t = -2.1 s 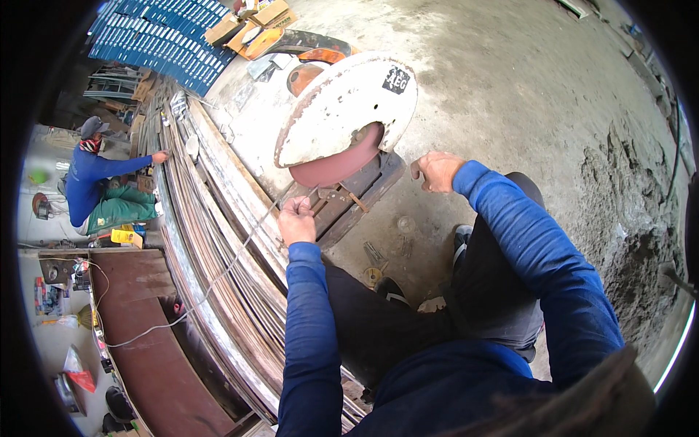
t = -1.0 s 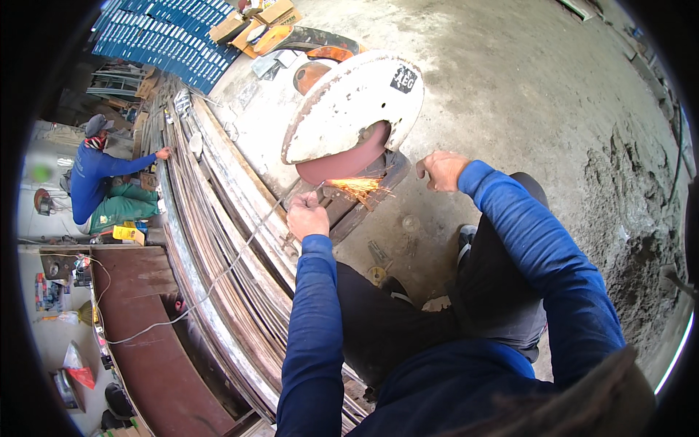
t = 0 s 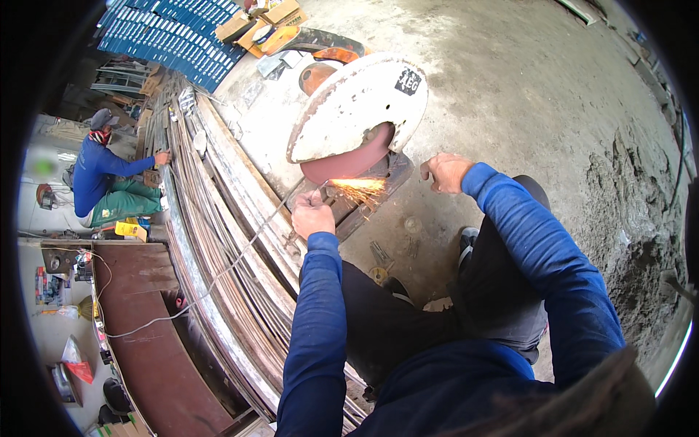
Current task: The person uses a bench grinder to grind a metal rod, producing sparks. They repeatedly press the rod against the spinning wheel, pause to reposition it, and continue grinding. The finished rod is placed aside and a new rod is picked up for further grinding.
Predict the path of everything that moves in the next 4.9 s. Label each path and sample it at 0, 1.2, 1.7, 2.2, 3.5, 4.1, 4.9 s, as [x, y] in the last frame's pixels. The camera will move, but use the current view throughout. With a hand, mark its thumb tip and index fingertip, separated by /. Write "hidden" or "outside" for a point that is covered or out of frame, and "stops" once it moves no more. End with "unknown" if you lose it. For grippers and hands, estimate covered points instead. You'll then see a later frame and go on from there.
short thin metal rod: [321, 188] [320, 188] [320, 188] [321, 187] [321, 206] [321, 189] [321, 188]

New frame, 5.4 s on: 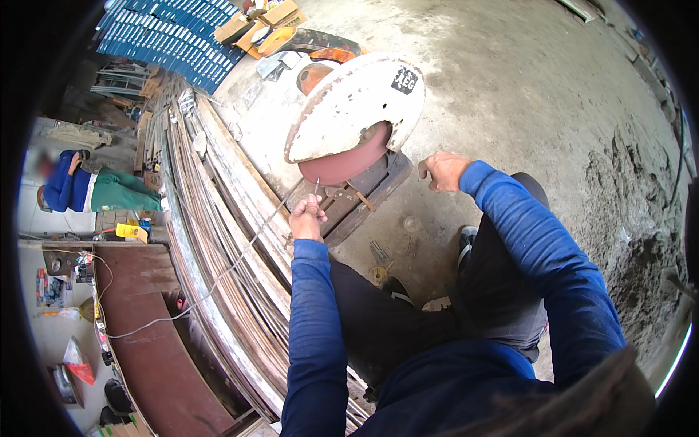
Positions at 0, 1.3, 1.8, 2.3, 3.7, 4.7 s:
left hand: [311, 194]/[318, 198] [312, 190]/[317, 200] [311, 191]/[313, 200] [309, 195]/[314, 202] [313, 195]/[314, 198] [400, 227]/[398, 227]

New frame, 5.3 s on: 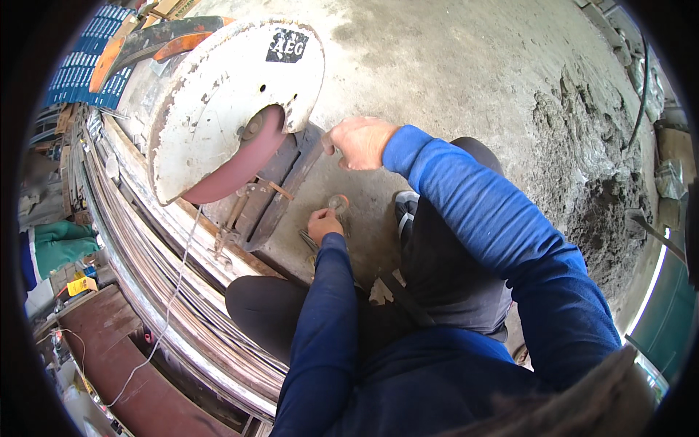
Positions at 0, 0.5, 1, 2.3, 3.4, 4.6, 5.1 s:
short thin metal rod: hidden hidden hidden hidden [266, 245] [230, 196] [225, 197]
left hand: [331, 210]/[328, 212] [310, 227]/[310, 229] [317, 247]/[315, 250] [309, 251]/[308, 252] [266, 256]/[276, 243] [227, 205]/[228, 205] [221, 207]/[221, 206]

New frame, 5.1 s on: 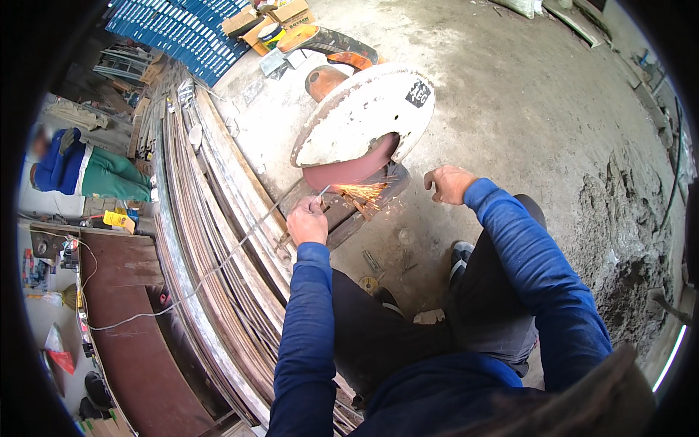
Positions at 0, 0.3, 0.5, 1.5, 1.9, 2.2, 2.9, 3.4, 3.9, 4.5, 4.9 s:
left hand: [316, 200]/[315, 200] [313, 200]/[313, 200] [313, 200]/[313, 199] [313, 200]/[312, 200] [312, 200]/[311, 200] [324, 204]/[329, 209] [321, 202]/[329, 211] [314, 200]/[316, 206] [312, 198]/[310, 206] stops

